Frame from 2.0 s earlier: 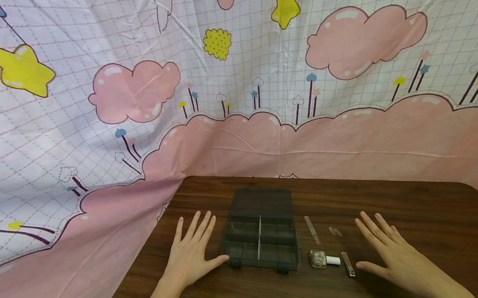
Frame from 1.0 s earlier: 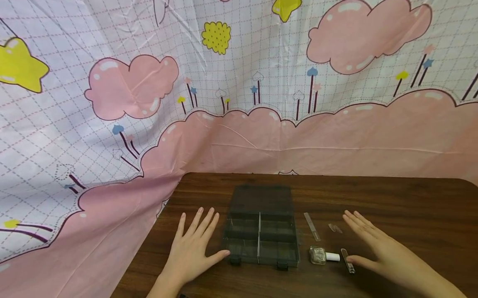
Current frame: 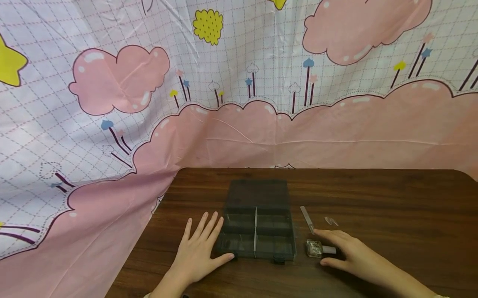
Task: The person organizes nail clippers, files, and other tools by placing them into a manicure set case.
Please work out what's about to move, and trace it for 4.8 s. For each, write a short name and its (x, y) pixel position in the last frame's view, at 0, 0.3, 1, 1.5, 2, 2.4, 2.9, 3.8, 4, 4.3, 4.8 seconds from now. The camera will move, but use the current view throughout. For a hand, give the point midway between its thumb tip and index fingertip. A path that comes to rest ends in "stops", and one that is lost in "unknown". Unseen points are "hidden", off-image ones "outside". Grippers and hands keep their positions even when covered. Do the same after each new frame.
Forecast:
glitter nail polish bottle with white cap: (319, 248) (319, 248) (319, 248) (320, 249) (321, 242) (308, 234) (286, 234) (273, 241) (273, 243) stops
right hand: (318, 243) (316, 245) (317, 246) (316, 246) (317, 240) (305, 232) (284, 232) (272, 239) (272, 240) stops

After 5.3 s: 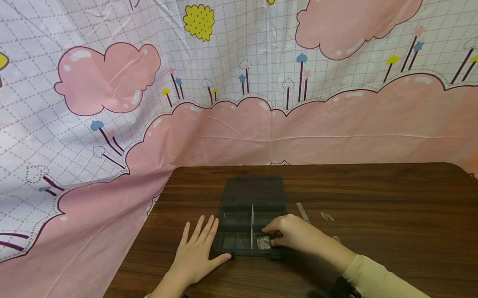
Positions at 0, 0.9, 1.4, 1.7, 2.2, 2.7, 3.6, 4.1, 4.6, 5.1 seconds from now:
clear glass nail file: (304, 214) (304, 214) (305, 216) (305, 217) (302, 218) (302, 221) (303, 224) (304, 222) (308, 218) (311, 214)
right hand: (270, 235) (304, 211) (307, 219) (306, 220) (309, 219) (310, 223) (310, 224) (313, 222) (317, 219) (319, 216)

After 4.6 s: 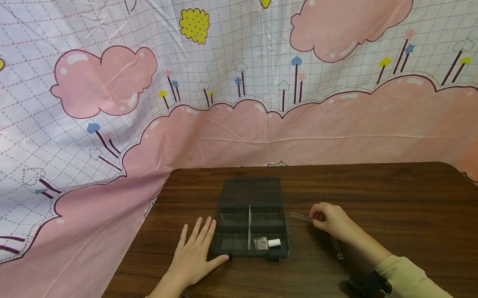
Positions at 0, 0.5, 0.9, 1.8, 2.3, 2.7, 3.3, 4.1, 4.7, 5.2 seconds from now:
clear glass nail file: (303, 218) (306, 214) (306, 210) (300, 204) (289, 202) (283, 201) (273, 202) (264, 209) (263, 216) (263, 219)
right hand: (313, 220) (315, 216) (317, 212) (310, 206) (300, 204) (294, 202) (283, 203) (274, 210) (272, 215) (272, 217)

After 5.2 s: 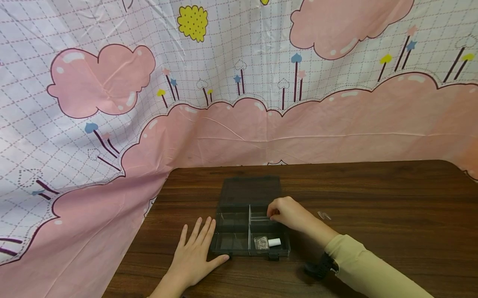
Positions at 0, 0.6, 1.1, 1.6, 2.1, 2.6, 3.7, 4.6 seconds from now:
right hand: (272, 216) (271, 221) (271, 220) (270, 218) (268, 214) (276, 207) (326, 215) (325, 214)

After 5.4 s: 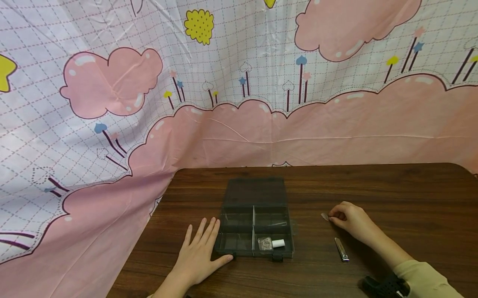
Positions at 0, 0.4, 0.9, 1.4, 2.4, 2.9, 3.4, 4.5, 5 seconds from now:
clear artificial nail tip: (325, 216) (325, 216) (322, 215) (322, 214) (320, 209) (317, 207) (312, 203) (283, 203) (278, 203)
right hand: (331, 217) (328, 215) (322, 216) (323, 214) (322, 210) (319, 208) (314, 204) (285, 204) (280, 204)

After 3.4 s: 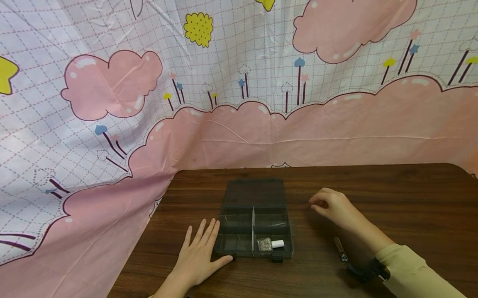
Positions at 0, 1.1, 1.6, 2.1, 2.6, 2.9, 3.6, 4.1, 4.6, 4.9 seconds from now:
clear artificial nail tip: (311, 204) (282, 203) (277, 204) (268, 204) (259, 206) (253, 207) (243, 211) (240, 216) (238, 220) (238, 221)
right hand: (312, 205) (284, 204) (279, 204) (270, 204) (262, 206) (255, 209) (246, 211) (243, 216) (241, 220) (240, 220)

